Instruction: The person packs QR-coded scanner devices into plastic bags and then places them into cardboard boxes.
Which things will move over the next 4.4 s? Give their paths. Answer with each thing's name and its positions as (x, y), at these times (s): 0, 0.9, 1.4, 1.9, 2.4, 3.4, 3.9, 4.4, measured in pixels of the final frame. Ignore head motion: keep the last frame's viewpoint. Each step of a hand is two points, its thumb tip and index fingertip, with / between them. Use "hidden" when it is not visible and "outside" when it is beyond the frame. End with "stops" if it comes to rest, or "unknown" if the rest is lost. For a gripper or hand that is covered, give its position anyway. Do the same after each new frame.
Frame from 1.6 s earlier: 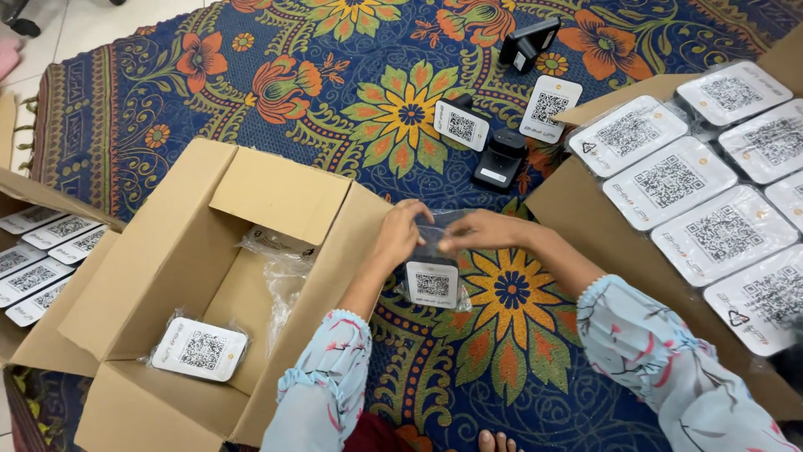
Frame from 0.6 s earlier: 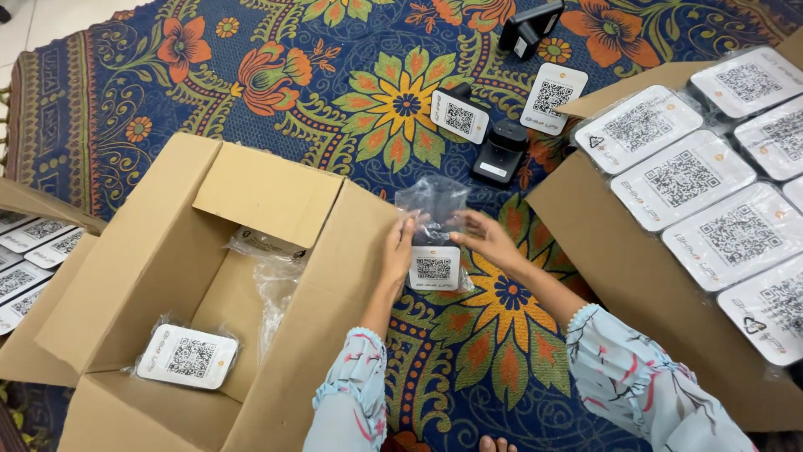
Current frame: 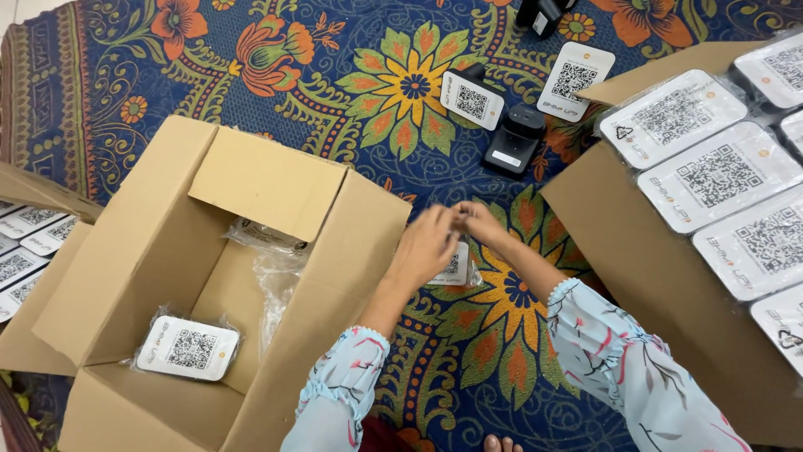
QR scanner device in clear plastic bag: (452, 261) (383, 221) (233, 274) (230, 284) (236, 279) (210, 300) stops
clear plastic bag: (276, 286) (276, 286) (276, 286) (276, 286) (276, 286) (283, 224) (393, 216) (416, 208)
left hand: (446, 228)/(445, 208) (362, 226)/(339, 217) (262, 287)/(231, 280) (231, 309)/(216, 300) (305, 325)/(282, 317) (264, 194)/(268, 202) (394, 178)/(366, 174) (411, 213)/(431, 203)
right hand: (448, 218)/(447, 214) (410, 215)/(411, 184) (276, 269)/(246, 216) (264, 274)/(240, 242) (265, 279)/(253, 249) (326, 144)/(328, 130) (389, 205)/(367, 187) (479, 163)/(470, 153)

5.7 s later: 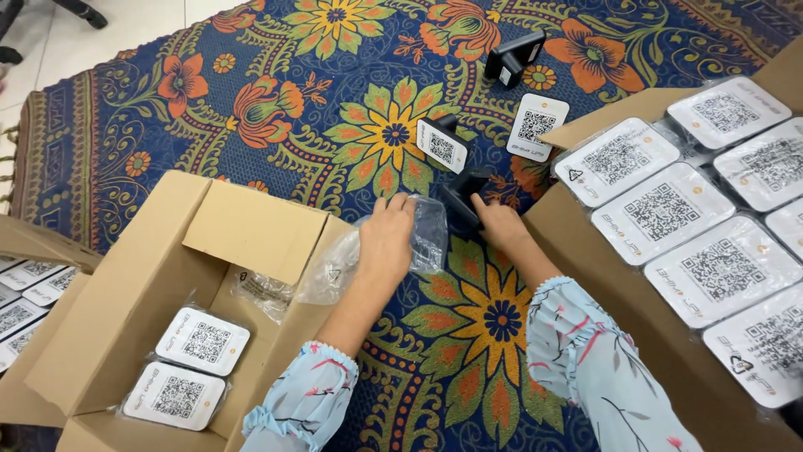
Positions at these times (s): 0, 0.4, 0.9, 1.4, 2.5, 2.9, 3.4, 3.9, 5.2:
black and white QR scanner device: (464, 201) (509, 188) (484, 247) (504, 253) (452, 277) (439, 295) (443, 279) (443, 275) (446, 242)
clear plastic bag: (395, 242) (421, 233) (434, 260) (490, 231) (467, 275) (446, 270) (453, 249) (454, 243) (446, 236)
left hand: (396, 231)/(410, 199) (390, 233)/(406, 188) (416, 240)/(444, 194) (451, 272)/(479, 213) (506, 306)/(516, 249) (423, 257)/(428, 216) (405, 187)/(411, 170) (436, 228)/(430, 216) (424, 237)/(419, 235)
right hand: (482, 229)/(476, 196) (539, 206)/(514, 199) (512, 250)/(504, 242) (528, 249)/(528, 243) (464, 261)/(483, 268) (457, 264)/(455, 249) (510, 223)/(514, 214) (477, 250)/(499, 225) (494, 234)/(493, 249)

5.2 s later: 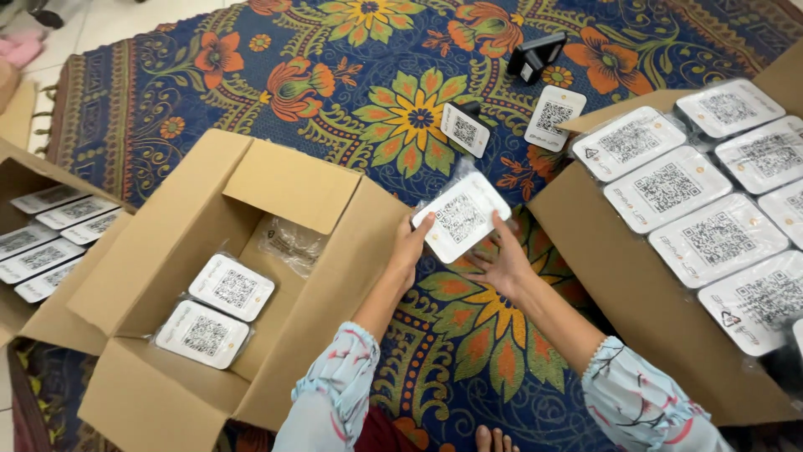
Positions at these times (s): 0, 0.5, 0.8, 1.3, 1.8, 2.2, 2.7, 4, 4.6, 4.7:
black and white QR scanner device: (460, 217) (238, 299) (239, 333) (271, 347) (239, 363) (212, 398) stops
black and white QR scanner device: (464, 129) (464, 129) (464, 129) (464, 129) (464, 129) (464, 129) (464, 129) (406, 220) (385, 234) (385, 234)
black and white QR scanner device: (555, 118) (555, 118) (555, 118) (555, 118) (555, 118) (555, 118) (555, 118) (448, 201) (446, 224) (446, 224)
black and white QR scanner device: (534, 58) (534, 58) (534, 58) (534, 58) (534, 58) (534, 58) (534, 58) (534, 58) (519, 82) (518, 80)
clear plastic bag: (460, 211) (228, 297) (239, 333) (271, 347) (239, 363) (212, 398) stops
left hand: (437, 218)/(432, 218) (300, 286)/(291, 260) (269, 329)/(268, 320) (284, 332)/(255, 326) (276, 289)/(257, 272) (354, 179)/(337, 156) (440, 177)/(426, 147) (394, 223)/(405, 217) (455, 220)/(453, 178) (449, 221)/(451, 181)
right hand: (501, 220)/(498, 236) (324, 280)/(308, 212) (273, 319)/(263, 278) (292, 331)/(281, 302) (300, 312)/(295, 299) (401, 189)/(392, 175) (481, 193)/(482, 168) (437, 187)/(444, 175) (491, 130)/(498, 109) (500, 119)/(511, 94)

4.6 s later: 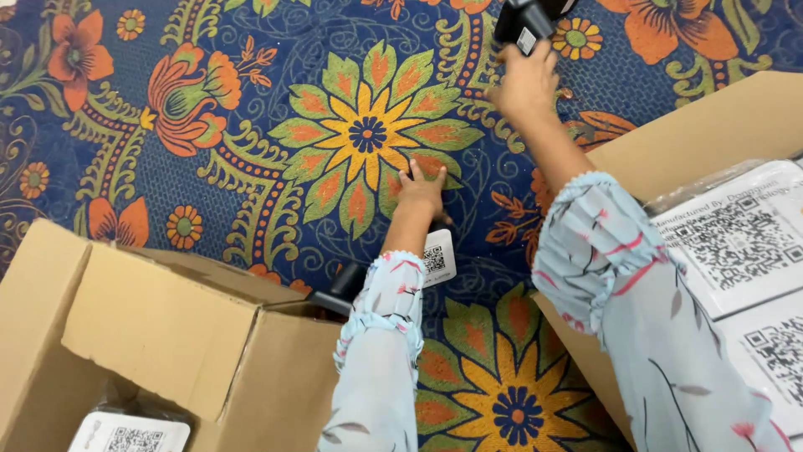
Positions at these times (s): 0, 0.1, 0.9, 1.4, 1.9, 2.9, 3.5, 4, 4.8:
black and white QR scanner device: (435, 256) (435, 256) (435, 256) (435, 370) outside outside outside outside (425, 335)
black and white QR scanner device: (529, 21) (527, 15) (425, 140) (420, 301) (358, 388) stops
left hand: (451, 226)/(444, 165) (443, 226)/(443, 168) (459, 232)/(431, 186) (442, 317)/(440, 305) (260, 345)/(255, 332) (169, 343)/(163, 325) (252, 326)/(209, 318) (265, 332)/(251, 312) (259, 353)/(257, 305)
right hand: (491, 96)/(501, 61) (504, 76)/(518, 35) (439, 178)/(432, 169) (445, 294)/(436, 286) (363, 332)/(349, 321) (252, 366)/(246, 345) (305, 329)/(296, 258) (327, 284)/(337, 266) (409, 352)/(427, 303)

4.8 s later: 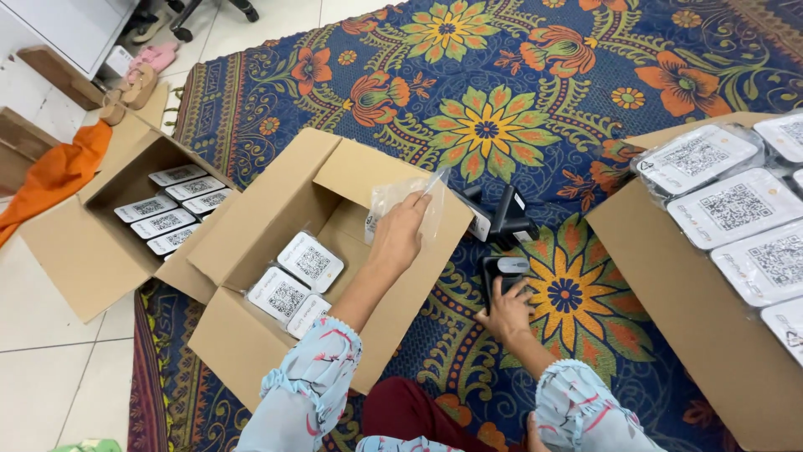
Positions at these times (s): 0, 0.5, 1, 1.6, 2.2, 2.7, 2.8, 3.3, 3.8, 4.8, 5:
black and white QR scanner device: (504, 284) (535, 238) (489, 209) (421, 225) (364, 251) (359, 309) (352, 317) (358, 310) (391, 319) (331, 273) (339, 292)
clear plastic bag: (412, 207) (416, 215) (422, 248) (385, 218) (403, 228) (353, 287) (347, 297) (356, 287) (390, 307) (329, 271) (337, 290)
left hand: (413, 233)/(426, 197) (417, 243)/(421, 190) (426, 225)/(443, 178) (415, 214)/(437, 166) (423, 216)/(413, 175) (336, 233)/(340, 221) (338, 238)/(337, 232) (351, 230)/(353, 226) (395, 302)/(382, 264) (362, 292)/(348, 280) (361, 296)/(331, 296)
right hand: (480, 311)/(502, 274) (557, 243)/(552, 237) (528, 193)/(504, 188) (447, 201)/(446, 201) (415, 220)/(410, 206) (369, 245)/(364, 243) (365, 236)/(363, 235) (396, 256)/(393, 240) (390, 251)/(393, 243) (371, 274)/(354, 231) (380, 274)/(375, 262)

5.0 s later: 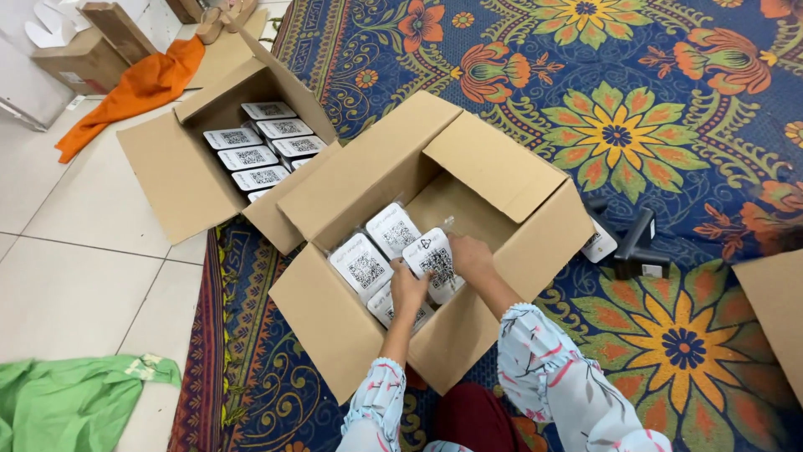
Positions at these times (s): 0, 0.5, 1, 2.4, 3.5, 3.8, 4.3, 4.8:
black and white QR scanner device: (434, 264) (438, 272) (445, 268) (459, 263) (459, 263) hidden hidden hidden
clear plastic bag: (434, 261) (438, 269) (445, 268) (459, 263) (459, 263) hidden hidden hidden
clear plastic bag: hidden hidden hidden (445, 186) (471, 217) (483, 266) (501, 289) (511, 302)
open cardboard box: (427, 241) (427, 241) (427, 241) (431, 225) (461, 261) stops
left hand: (432, 270)/(402, 262) (420, 278)/(399, 260) (419, 268)/(409, 249) (417, 197)/(431, 191) (414, 211)/(420, 225) (419, 242)/(435, 240) (436, 222)/(440, 214) (443, 221)/(444, 213)
right hand: (457, 253)/(453, 239) (456, 265)/(449, 251) (463, 227)/(462, 208) (512, 206)/(528, 173) (546, 193)/(532, 206) (564, 279)/(548, 283) (596, 300)/(563, 289) (583, 350)/(510, 270)

